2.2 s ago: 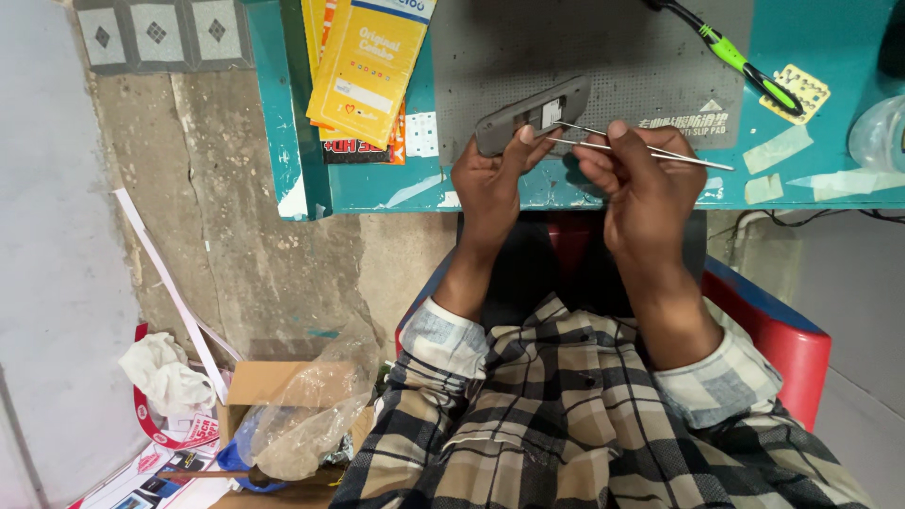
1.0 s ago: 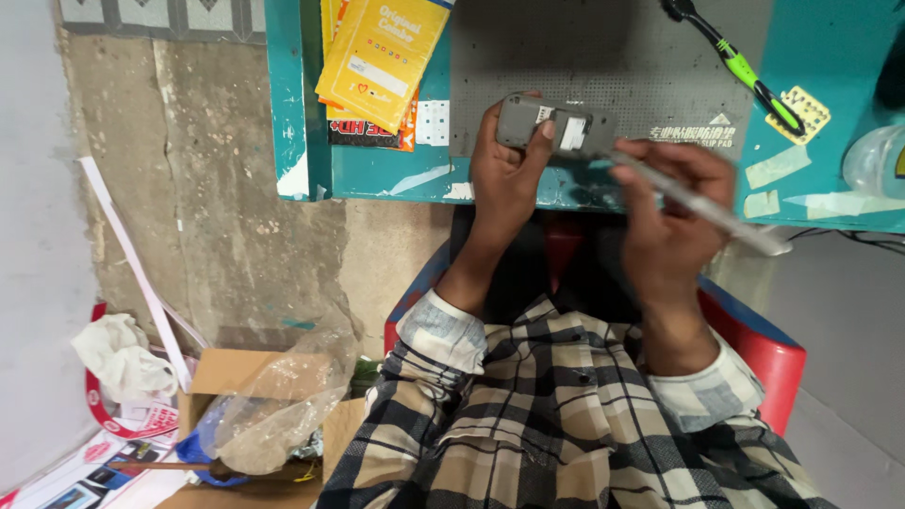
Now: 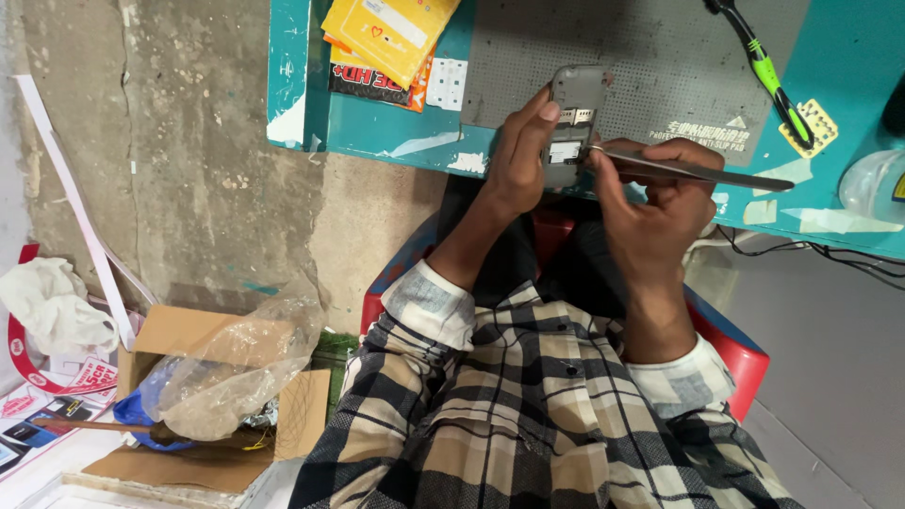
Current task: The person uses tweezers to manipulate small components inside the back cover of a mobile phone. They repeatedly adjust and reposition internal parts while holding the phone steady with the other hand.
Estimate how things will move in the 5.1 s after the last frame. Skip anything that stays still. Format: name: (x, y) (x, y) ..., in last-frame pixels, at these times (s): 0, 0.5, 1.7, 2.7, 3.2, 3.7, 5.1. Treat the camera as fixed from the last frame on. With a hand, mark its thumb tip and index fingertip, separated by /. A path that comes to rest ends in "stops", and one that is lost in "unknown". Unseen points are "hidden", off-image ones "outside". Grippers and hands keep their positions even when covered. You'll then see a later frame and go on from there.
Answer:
grey mobile phone: (571, 124) (577, 125) (574, 113) (583, 101) (584, 106) stops
long metal tweezers: (690, 170) (662, 173) (735, 170) (729, 171) (652, 223) (636, 233) (670, 219)
left hand: (555, 116)/(581, 98) (559, 111)/(582, 97) (548, 94)/(584, 48) (581, 126)/(583, 52) (566, 117)/(584, 55) (567, 116)/(585, 61) (571, 131)/(585, 56)
right hand: (601, 157)/(652, 153) (585, 151)/(622, 144) (655, 149)/(695, 153) (654, 153)/(690, 156) (617, 191)/(620, 180) (601, 211)/(598, 188) (630, 190)/(637, 180)

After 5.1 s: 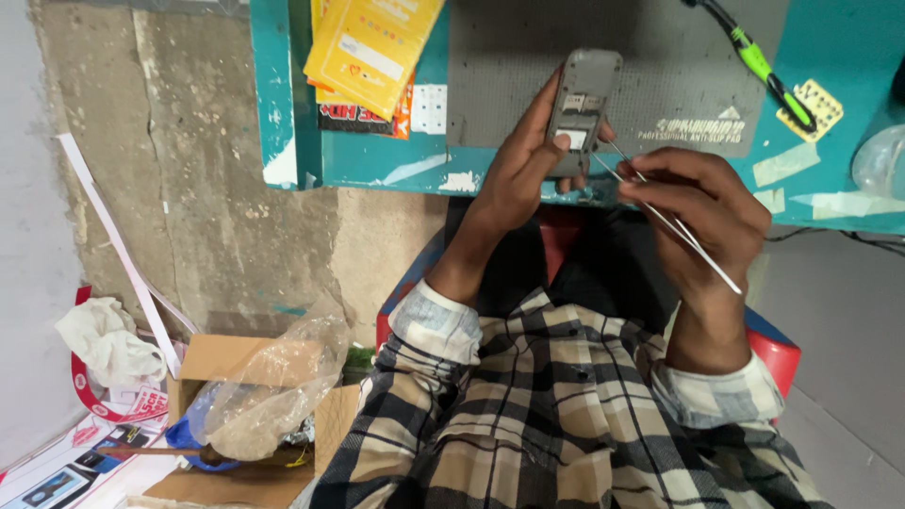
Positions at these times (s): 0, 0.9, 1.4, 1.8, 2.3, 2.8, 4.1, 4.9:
grey mobile phone: (581, 112) (576, 108) (564, 112) (564, 116) (567, 109) (565, 108) (564, 105) (570, 118)
long metal tweezers: (669, 218) (699, 178) (677, 181) (664, 186) (679, 160) (678, 161) (718, 184) (656, 144)
left hand: (564, 137)/(570, 61) (570, 133)/(578, 101) (570, 135)/(578, 101) (569, 139)/(576, 105) (571, 133)/(575, 106) (566, 130)/(571, 110) (565, 131)/(566, 119) (580, 140)/(581, 118)
right hand: (627, 192)/(630, 182) (651, 158)/(660, 150) (633, 156)/(645, 148) (623, 156)/(638, 151) (643, 141)/(646, 132) (642, 143)/(640, 136) (678, 149)/(671, 147) (613, 144)/(615, 138)

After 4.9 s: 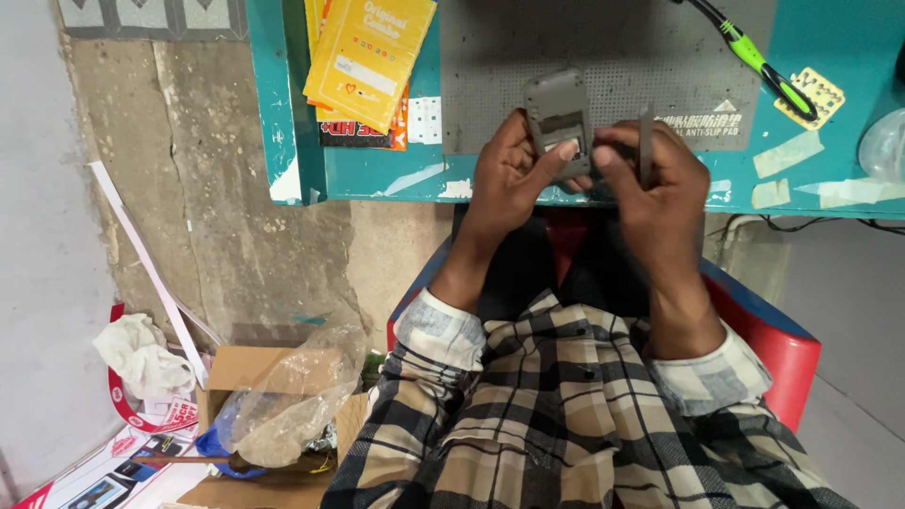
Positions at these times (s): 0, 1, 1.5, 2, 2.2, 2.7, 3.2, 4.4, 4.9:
grey mobile phone: (559, 124) (594, 116) (572, 92) (561, 88) (561, 88) (538, 110) (570, 123) (561, 108) (568, 108)
long metal tweezers: (646, 146) (655, 149) (772, 158) (697, 211) (665, 216) (671, 156) (709, 96) (681, 109) (675, 100)
left hand: (569, 146)/(569, 124) (585, 152)/(585, 120) (561, 129)/(582, 103) (537, 128)/(573, 98) (542, 129)/(572, 97) (564, 135)/(562, 111) (509, 146)/(572, 127) (566, 122)/(569, 86) (571, 123)/(565, 95)
right hand: (602, 148)/(605, 142) (607, 142)/(612, 135) (753, 148)/(681, 143) (620, 182)/(654, 160) (598, 186)/(625, 174) (631, 143)/(638, 128) (652, 101)/(653, 83) (595, 98)/(640, 83) (592, 91)/(623, 86)

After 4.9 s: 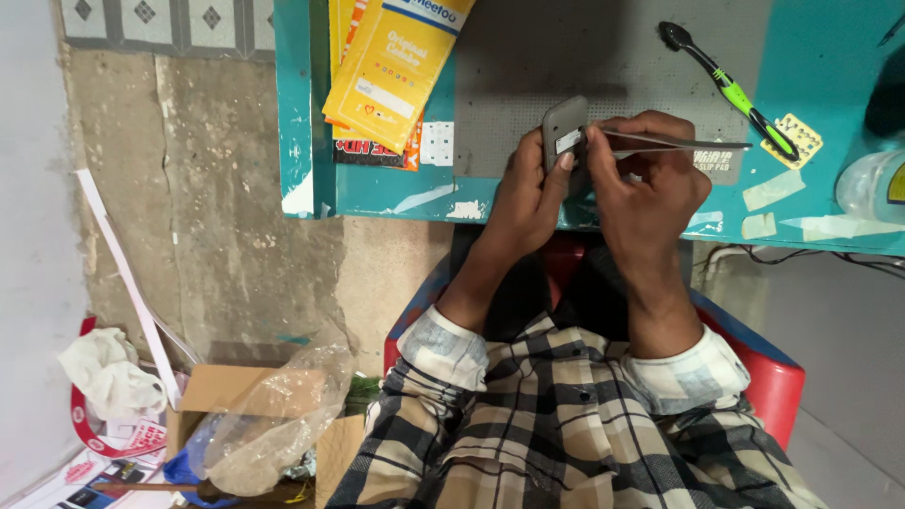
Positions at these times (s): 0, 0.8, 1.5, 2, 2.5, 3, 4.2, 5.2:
grey mobile phone: (566, 144) (571, 148) (569, 152) (567, 159) (560, 160) (540, 154) (563, 163) (561, 162)
long metal tweezers: (667, 143) (682, 113) (688, 101) (686, 106) (676, 106) (696, 177) (683, 126) (679, 127)
left hand: (568, 158)/(562, 132) (569, 156)/(567, 121) (570, 159)/(570, 125) (569, 169)/(566, 130) (562, 168)/(560, 135) (535, 149)/(554, 132) (549, 163)/(565, 128) (551, 159)/(565, 126)
right hand: (591, 130)/(621, 127) (599, 124)/(628, 119) (608, 122)/(623, 117) (605, 131)/(617, 128) (602, 130)/(611, 127) (612, 157)/(634, 155) (599, 138)/(612, 138) (606, 134)/(607, 133)

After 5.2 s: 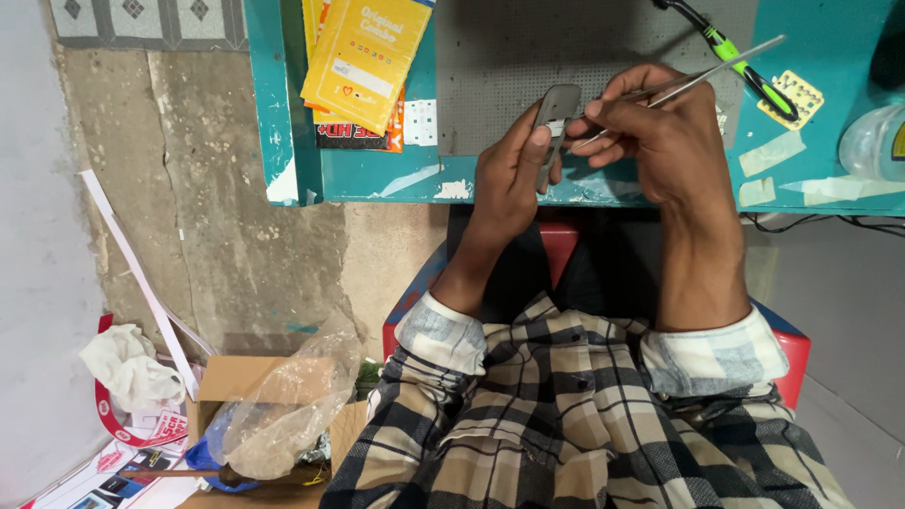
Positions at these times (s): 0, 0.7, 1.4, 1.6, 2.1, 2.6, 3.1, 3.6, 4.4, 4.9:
grey mobile phone: (553, 131) (538, 132) (532, 131) (532, 131) (542, 136) (543, 137) (544, 136) (547, 137) (548, 131) (550, 131)
long metal tweezers: (676, 86) (672, 95) (677, 155) (675, 165) (674, 168) (694, 159) (674, 138) (694, 139) (649, 118) (636, 112)
left hand: (542, 129)/(557, 93) (520, 122)/(548, 93) (524, 125)/(544, 103) (526, 125)/(547, 103) (538, 131)/(553, 102) (536, 131)/(554, 104) (534, 130)/(555, 103) (542, 130)/(560, 106) (546, 121)/(564, 99) (549, 118)/(564, 99)
right hand: (599, 99)/(600, 98) (586, 98)/(593, 95) (600, 132)/(619, 124) (599, 136)/(618, 130) (595, 136)/(615, 127) (627, 119)/(627, 119) (640, 116)/(629, 110) (636, 121)/(632, 109) (568, 124)/(570, 115) (560, 125)/(565, 122)

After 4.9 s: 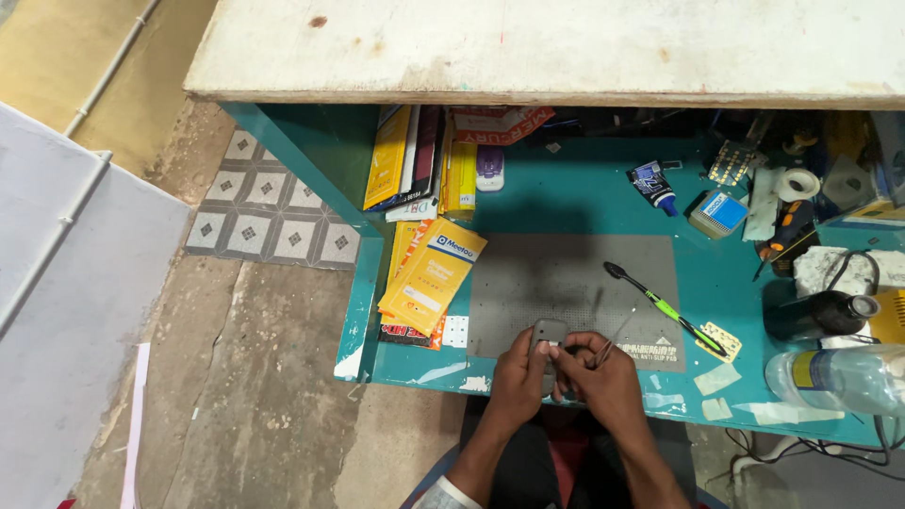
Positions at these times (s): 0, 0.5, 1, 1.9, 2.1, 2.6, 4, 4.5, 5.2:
long metal tweezers: (609, 346) (611, 347) (645, 339) (647, 371) (645, 371) (642, 357) (628, 378) (621, 390) (629, 390)
left hand: (545, 344)/(556, 332) (551, 346)/(561, 330) (540, 337)/(557, 333) (547, 357)/(558, 338) (551, 359)/(559, 336) (555, 367)/(560, 338) (549, 360)/(553, 337) stops
right hand: (554, 350)/(558, 349) (558, 354)/(565, 350) (600, 349)/(598, 325) (589, 360)/(599, 351) (584, 360)/(594, 351) (589, 356)/(589, 352) (569, 361)/(575, 351) (562, 364)/(568, 354) (568, 366)/(576, 355)

